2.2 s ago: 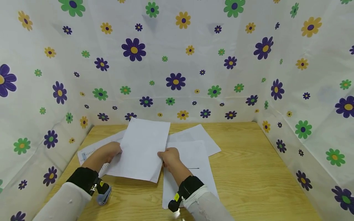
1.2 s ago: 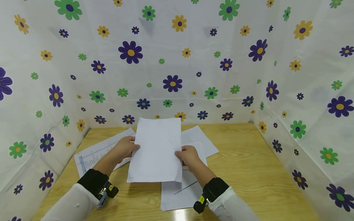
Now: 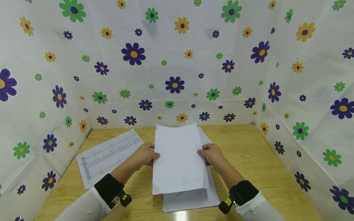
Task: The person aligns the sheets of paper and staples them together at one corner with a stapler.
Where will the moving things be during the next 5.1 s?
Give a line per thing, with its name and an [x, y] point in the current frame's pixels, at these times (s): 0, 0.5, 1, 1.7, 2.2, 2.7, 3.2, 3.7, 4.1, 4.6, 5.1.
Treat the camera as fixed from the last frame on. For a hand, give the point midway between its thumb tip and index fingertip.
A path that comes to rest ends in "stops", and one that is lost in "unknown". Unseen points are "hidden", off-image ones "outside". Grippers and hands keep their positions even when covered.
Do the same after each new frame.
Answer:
blank white paper sheet: [179, 158] [185, 165] [186, 171] [187, 173] stops
left hand: [155, 149] [160, 157] [160, 163] [161, 167] [161, 168] [161, 168] [160, 167] [160, 166] [160, 165] [153, 161] [135, 152]
right hand: [192, 147] [197, 152] [198, 160] [199, 163] [200, 164] [200, 164] [201, 164] [201, 163] [201, 162] [196, 157] [173, 157]

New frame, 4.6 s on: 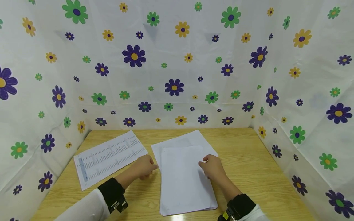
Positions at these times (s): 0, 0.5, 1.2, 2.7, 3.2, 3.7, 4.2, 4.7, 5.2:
paper sheet with printed table: [108, 158] [108, 158] [114, 156] [120, 165] [122, 163] [124, 160] [132, 155] [146, 143] [162, 141]
left hand: [151, 163] [133, 153] [110, 150] [104, 151] unknown
right hand: [194, 159] [171, 159] [143, 165] [135, 166] [137, 167] [136, 167] [148, 158] [164, 144] [181, 135]

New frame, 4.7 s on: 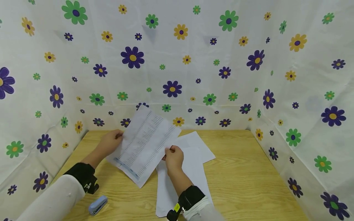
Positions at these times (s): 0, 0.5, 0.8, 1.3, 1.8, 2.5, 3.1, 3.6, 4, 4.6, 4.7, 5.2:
paper sheet with printed table: [144, 144] [159, 142] [167, 145] [173, 157] [177, 165] [180, 173] [182, 178] stops
left hand: [121, 134] [133, 136] [141, 141] [148, 144] [152, 153] [154, 163] [155, 166] stops
right hand: [161, 145] [178, 136] [185, 136] [189, 141] [192, 147] [193, 156] [193, 160] [194, 161] stops

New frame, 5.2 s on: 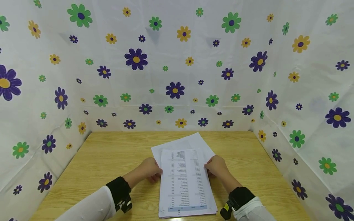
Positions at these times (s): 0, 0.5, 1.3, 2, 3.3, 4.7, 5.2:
white sheet with faint gray print: [184, 144] [184, 144] [185, 144] [185, 144] [185, 137] [182, 131] [183, 130]
left hand: [156, 168] [149, 160] [157, 141] [154, 144] [152, 140] [154, 125] [160, 122]
right hand: [199, 163] [206, 155] [209, 150] [206, 153] [205, 141] [203, 123] [202, 122]

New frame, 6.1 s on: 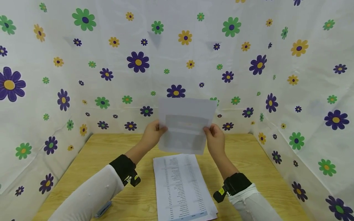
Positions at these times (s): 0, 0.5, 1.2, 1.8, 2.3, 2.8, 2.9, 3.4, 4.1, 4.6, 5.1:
white sheet with faint gray print: [185, 127] [184, 131] [180, 148] [181, 175] [182, 182] stops
left hand: [162, 123] [158, 129] [152, 141] [152, 168] [152, 175] [152, 178] [152, 179] [151, 178] [154, 172] stops
right hand: [198, 126] [198, 129] [194, 141] [192, 160] [192, 166] [192, 171] [193, 171] stops

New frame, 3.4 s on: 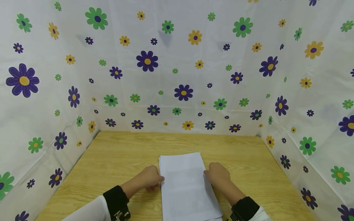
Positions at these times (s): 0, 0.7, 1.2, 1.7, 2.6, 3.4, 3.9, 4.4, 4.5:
white sheet with faint gray print: [186, 186] [187, 185] [187, 185] [186, 184] [187, 165] [188, 142] [189, 130] [186, 146] [185, 147]
left hand: [157, 177] [160, 171] [160, 170] [159, 169] [160, 151] [159, 130] [160, 124] [159, 136] [160, 139]
right hand: [201, 170] [201, 170] [201, 170] [200, 169] [201, 153] [202, 134] [203, 129] [199, 138] [198, 140]

